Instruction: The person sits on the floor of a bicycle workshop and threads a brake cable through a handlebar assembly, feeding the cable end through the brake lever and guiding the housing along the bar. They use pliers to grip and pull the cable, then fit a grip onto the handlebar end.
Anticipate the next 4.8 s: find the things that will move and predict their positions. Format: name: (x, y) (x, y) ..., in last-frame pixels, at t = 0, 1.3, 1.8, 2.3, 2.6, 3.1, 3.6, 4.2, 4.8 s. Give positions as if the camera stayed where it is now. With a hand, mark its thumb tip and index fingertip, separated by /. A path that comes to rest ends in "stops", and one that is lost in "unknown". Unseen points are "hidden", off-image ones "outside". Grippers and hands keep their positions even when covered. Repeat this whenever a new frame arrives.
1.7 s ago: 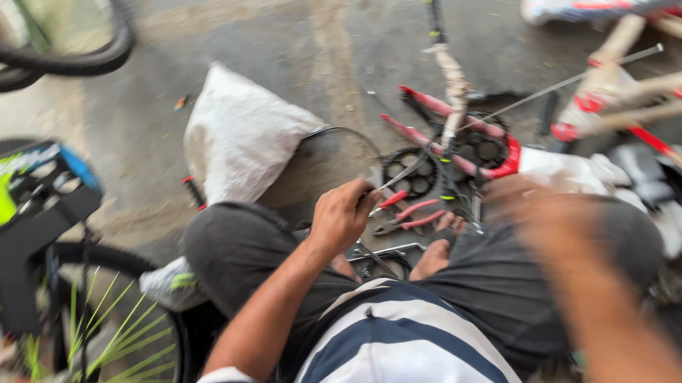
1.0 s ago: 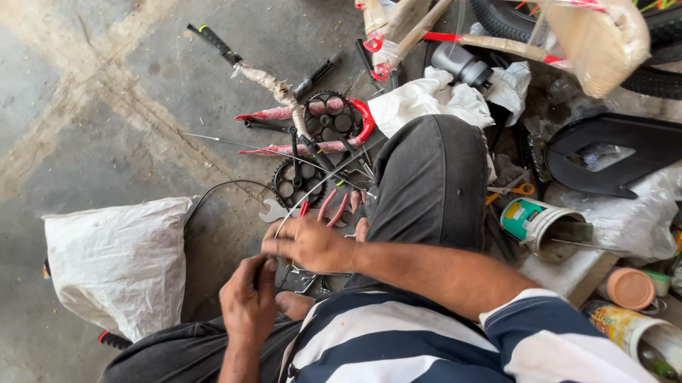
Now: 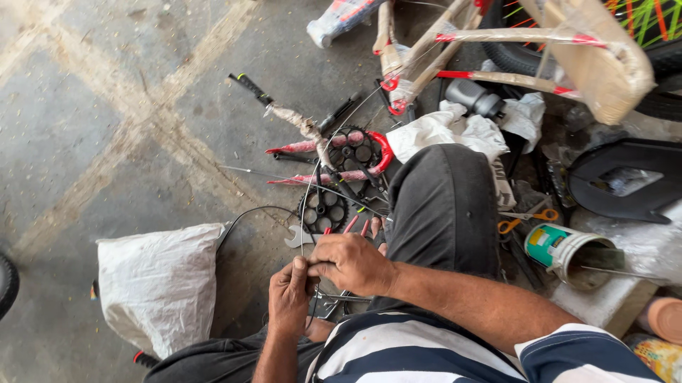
wrapped handlebar with black and green grips: (307, 128) (307, 128) (307, 128) (315, 125) (313, 123) (273, 101) (217, 189) (219, 224) (179, 249)
silver inner brake cable: (318, 170) (334, 110) (328, 78) (394, 115) (378, 112) (363, 131) (362, 185) (349, 229) (328, 259)
black brake cable housing: (272, 207) (299, 210) (267, 206) (254, 200) (251, 199) (234, 208) (264, 291) stops
left hand: (299, 258)/(317, 274) (300, 264)/(305, 270) (250, 287)/(256, 287) (226, 268)/(237, 276) (221, 264)/(231, 272) (192, 263)/(202, 266) (135, 140)/(127, 128) (226, 224)/(140, 210) (169, 236)/(152, 237)
right hand: (308, 272)/(306, 262) (420, 208)/(417, 208) (336, 85)/(331, 95) (318, 153)/(332, 144) (313, 165)/(328, 154) (297, 148)/(290, 136) (274, 197)/(257, 180) (233, 218)/(228, 207) (249, 236)/(241, 226)

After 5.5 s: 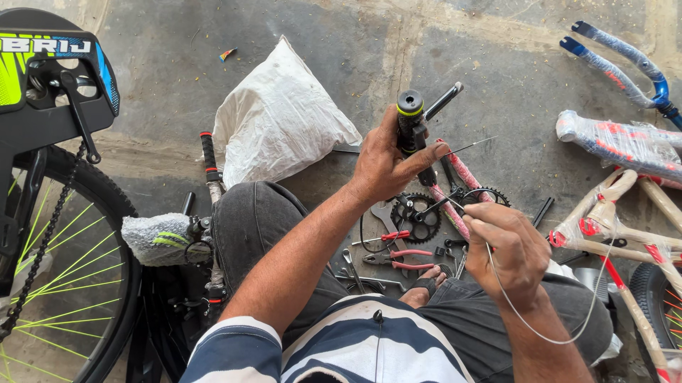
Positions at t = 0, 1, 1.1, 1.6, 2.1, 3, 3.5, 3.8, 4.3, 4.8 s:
wrapped handlebar with black and green grips: (416, 157) (405, 158) (408, 157) (408, 157) (405, 155) (417, 155) (419, 147) (418, 146) (421, 144) (420, 135)
silver inner brake cable: (538, 333) (531, 325) (533, 327) (531, 323) (528, 312) (521, 277) (509, 256) (498, 103) (498, 138) (429, 153)
left hand: (445, 152)/(417, 127) (433, 137)/(408, 114) (435, 140)/(411, 116) (436, 141)/(413, 116) (431, 135)/(407, 111) (441, 135)/(417, 112) (443, 125)/(423, 101) (441, 120)/(423, 93) (442, 117)/(426, 88) (437, 104)/(420, 79)
right hand: (463, 215)/(477, 219) (463, 206)/(465, 202) (464, 206)/(467, 203) (458, 203)/(463, 203) (453, 197)/(454, 194) (424, 182)/(426, 167) (414, 176)/(418, 177) (401, 204)/(414, 195) (401, 193)/(404, 186) (411, 177)/(405, 171)

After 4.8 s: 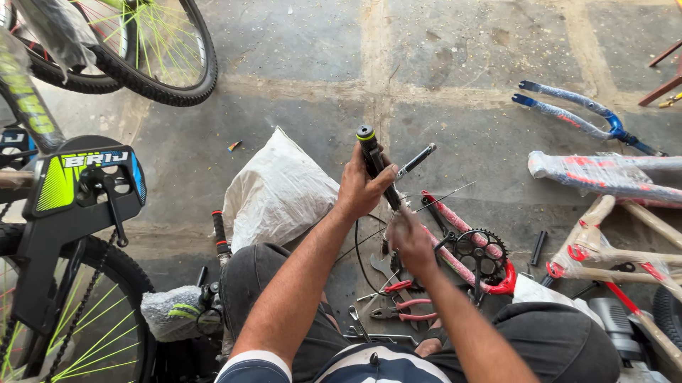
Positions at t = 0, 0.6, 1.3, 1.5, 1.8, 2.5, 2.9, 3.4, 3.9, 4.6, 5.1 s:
wrapped handlebar with black and green grips: (390, 194) (389, 193) (399, 197) (396, 198) (401, 200) (398, 203) (394, 199) (389, 199) (379, 202) (351, 202) (352, 202)
silver inner brake cable: (407, 207) (401, 198) (412, 191) (414, 202) (418, 202) (417, 208) (412, 209) (403, 205) (409, 257) hidden hidden
red-handled screwdriver: (392, 288) (392, 288) (392, 288) (392, 288) (392, 288) (392, 288) (392, 288) (392, 288) (392, 288) (397, 301) (374, 220)
left hand: (394, 167)/(379, 150) (393, 161)/(374, 148) (407, 171)/(390, 151) (406, 170)/(388, 152) (409, 169)/(389, 157) (409, 172)/(386, 160) (405, 168)/(379, 159) (393, 167)/(374, 160) (360, 167)/(353, 156) (331, 156)/(336, 147) (344, 157)/(354, 143)
right hand: (395, 231)/(389, 226) (390, 218)/(386, 221) (414, 198)/(411, 189) (418, 203)/(413, 199) (422, 208)/(422, 203) (416, 213)/(415, 204) (416, 209)/(414, 201) (409, 213)/(404, 205) (414, 241)/(419, 231) (391, 308)/(390, 301) (398, 240)/(388, 220)

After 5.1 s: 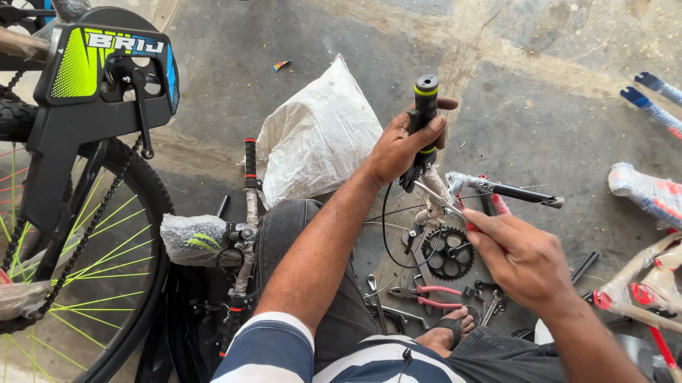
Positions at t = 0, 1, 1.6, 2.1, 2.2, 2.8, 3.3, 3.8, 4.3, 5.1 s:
wrapped handlebar with black and green grips: (429, 179) (433, 180) (435, 177) (469, 205) (462, 197) (405, 199) (394, 217) (367, 246) (374, 255) (390, 276)
silver inner brake cable: hidden hidden hidden hidden hidden (392, 235) (398, 237) (425, 251) (491, 234) (466, 217)
black brake cable housing: (385, 234) (385, 234) (385, 234) (385, 234) (385, 234) hidden hidden hidden (526, 196) (550, 209)
red-handled screwdriver: (458, 213) (465, 230) (436, 215) (469, 275) (443, 277) (440, 308) (524, 363) stops
left hand: (442, 121)/(453, 105) (438, 118)/(444, 108) (443, 137)/(444, 100) (453, 168)/(461, 148) (455, 156)/(454, 150) (369, 177)/(366, 171) (348, 207)/(344, 197) (319, 276)/(310, 252) (451, 239)/(448, 221) (404, 171)/(400, 133)
right hand: (476, 242)/(470, 214) (451, 229)/(457, 217) (415, 211)/(413, 212) (434, 241)/(443, 223) (406, 250)/(413, 224) (414, 291)/(421, 278) (385, 265)/(378, 256) (459, 260)/(455, 256) (495, 225)/(488, 222) (508, 210)/(501, 214)

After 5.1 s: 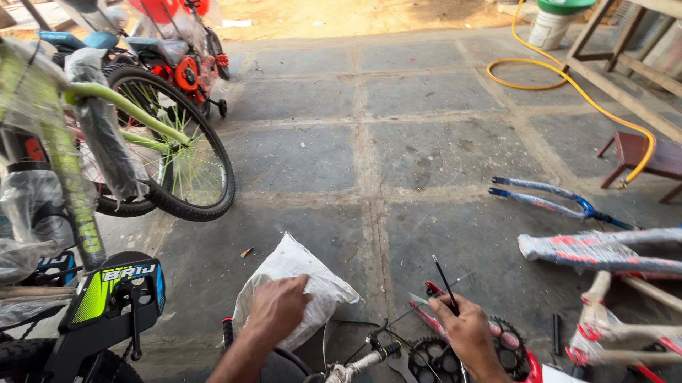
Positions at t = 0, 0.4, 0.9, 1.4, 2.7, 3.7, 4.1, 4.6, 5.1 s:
silver inner brake cable: (386, 316) (376, 313) (380, 330) (368, 331) (345, 324) (351, 326) (366, 333) (373, 310) (368, 323)
black brake cable housing: (448, 289) (450, 323) (410, 304) (416, 324) (419, 322) (420, 335) (416, 333) (442, 312) (452, 331)
left hand: (327, 297)/(320, 274) (333, 328)/(334, 323) (355, 341)/(356, 329) (357, 339)/(359, 333) (336, 332)/(351, 318) (332, 337)/(350, 322) (359, 345)/(366, 323) (350, 320)/(352, 312) (351, 334)/(343, 330)
right hand: (425, 302)/(426, 308) (435, 314)/(436, 316) (406, 324)/(411, 325) (397, 324)/(401, 327) (424, 329)/(419, 315) (429, 340)/(421, 330) (424, 337)/(417, 326) (430, 322)/(416, 313) (413, 326)/(401, 316)

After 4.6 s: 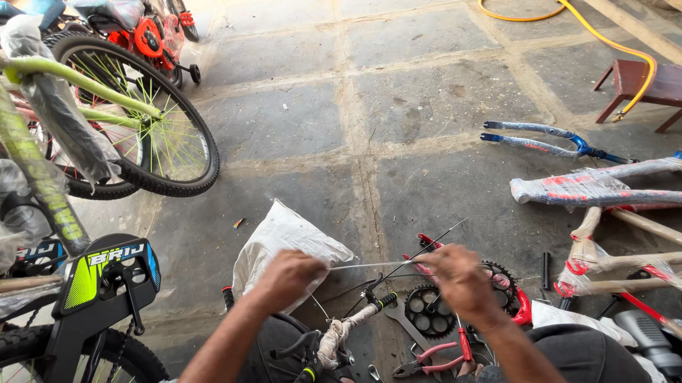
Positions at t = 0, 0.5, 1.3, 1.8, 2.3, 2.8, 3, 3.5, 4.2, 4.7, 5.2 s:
silver inner brake cable: (357, 266) (356, 280) (341, 277) (353, 284) (355, 325) (324, 335) (323, 334) hidden hidden hidden hidden
black brake cable housing: (426, 262) (439, 280) (395, 266) (383, 272) (391, 278) (409, 274) (407, 272) (407, 273) (407, 272) (407, 272) hidden
left hand: (338, 278)/(340, 270) (343, 290)/(335, 287) (338, 291)/(337, 284) (343, 297)/(345, 299) (350, 332)/(350, 344) (318, 301)/(323, 307) (320, 300)/(325, 305) (316, 300)/(319, 305) (298, 364)/(305, 355) (357, 337)/(358, 317) (363, 316)/(362, 322)
right hand: (417, 272)/(402, 264) (401, 278)/(390, 269) (391, 276)/(380, 270) (383, 274)/(374, 270) (379, 310)/(372, 308) (332, 353)/(324, 353) (327, 356)/(318, 354) (359, 357)/(356, 352) (357, 361)/(352, 355) (364, 354)/(361, 348) (510, 315)/(513, 307)

